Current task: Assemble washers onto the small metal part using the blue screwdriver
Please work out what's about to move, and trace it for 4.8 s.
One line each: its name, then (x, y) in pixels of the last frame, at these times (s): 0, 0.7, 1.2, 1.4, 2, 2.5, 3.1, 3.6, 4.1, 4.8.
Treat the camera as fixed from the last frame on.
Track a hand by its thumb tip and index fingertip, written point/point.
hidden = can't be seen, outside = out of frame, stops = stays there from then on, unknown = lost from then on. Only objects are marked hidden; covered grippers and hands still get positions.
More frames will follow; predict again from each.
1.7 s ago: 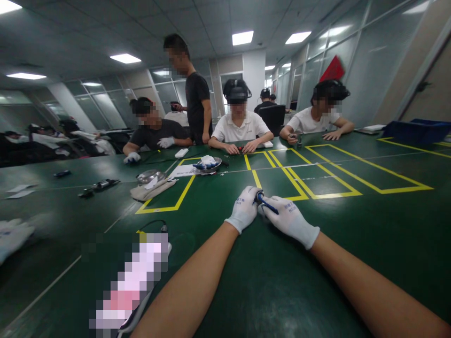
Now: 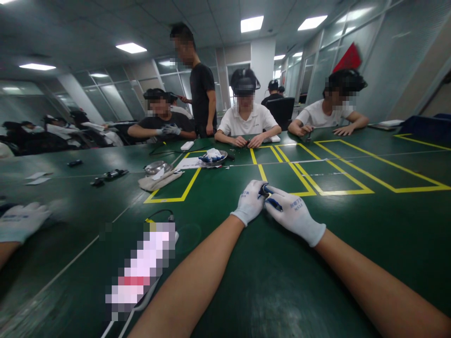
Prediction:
right hand: (268, 203)/(264, 201) (267, 202)/(264, 199) (267, 204)/(266, 204) (268, 203)/(266, 204) (268, 202)/(267, 203) (268, 203)/(267, 203) (267, 203)/(267, 204) (267, 202)/(266, 203) (268, 199)/(267, 200) (272, 193)/(269, 195)

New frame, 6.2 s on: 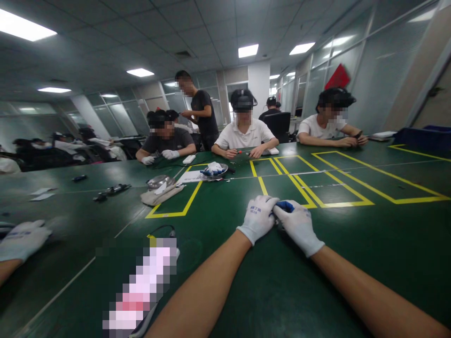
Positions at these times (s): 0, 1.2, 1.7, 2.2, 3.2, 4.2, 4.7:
blue-handled tool: (284, 207) (320, 217) (302, 251) (283, 228) (276, 218) (272, 209) (276, 208)
small black metal part: (273, 211) (178, 178) hidden hidden hidden hidden hidden
small black metal part: hidden hidden hidden (185, 179) (255, 200) (262, 205) (264, 205)
left hand: (273, 214)/(279, 201) (187, 179)/(187, 179) unknown
right hand: (275, 205)/(276, 207) (315, 220)/(309, 214) (301, 257)/(289, 251) (279, 233)/(274, 221) (271, 224)/(267, 218) (270, 210)/(264, 204) (273, 209)/(268, 204)

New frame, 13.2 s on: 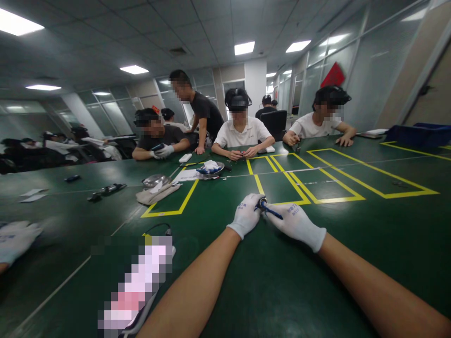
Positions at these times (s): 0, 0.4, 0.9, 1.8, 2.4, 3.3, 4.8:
blue-handled tool: (273, 212) (270, 212) (275, 210) (271, 210) (273, 204) (302, 207) (277, 209)
small black metal part: (261, 203) (260, 202) (261, 202) (260, 203) (263, 204) (133, 203) hidden
left hand: (260, 208)/(266, 199) (260, 206)/(265, 200) (261, 207)/(265, 197) (260, 207)/(265, 198) (262, 213)/(269, 196) (139, 202)/(134, 196) (256, 202)/(255, 191)
right hand: (267, 214)/(262, 210) (265, 213)/(261, 207) (268, 209)/(263, 207) (265, 212)/(262, 206) (271, 208)/(266, 203) (294, 216)/(299, 213) (269, 212)/(268, 211)

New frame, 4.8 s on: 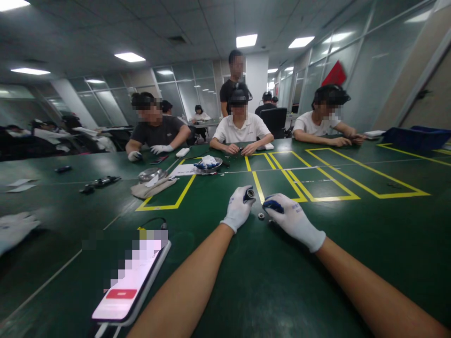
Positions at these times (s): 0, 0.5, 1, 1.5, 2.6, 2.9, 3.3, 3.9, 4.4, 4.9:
small black metal part: (249, 194) (258, 198) stops
left hand: (253, 198)/(252, 187) (261, 204)/(264, 194) (259, 206)/(265, 198) (261, 206)/(265, 195) (259, 203)/(262, 193) (259, 203)/(261, 195) (261, 205)/(263, 195) (259, 204)/(263, 195) stops
right hand: (266, 209)/(265, 207) (267, 203)/(261, 200) (265, 205)/(263, 202) (265, 205)/(261, 201) (266, 210)/(260, 198) (265, 210)/(261, 201) (265, 210)/(262, 201) (264, 211)/(261, 202) (264, 210)/(261, 206) (264, 211)/(261, 202)

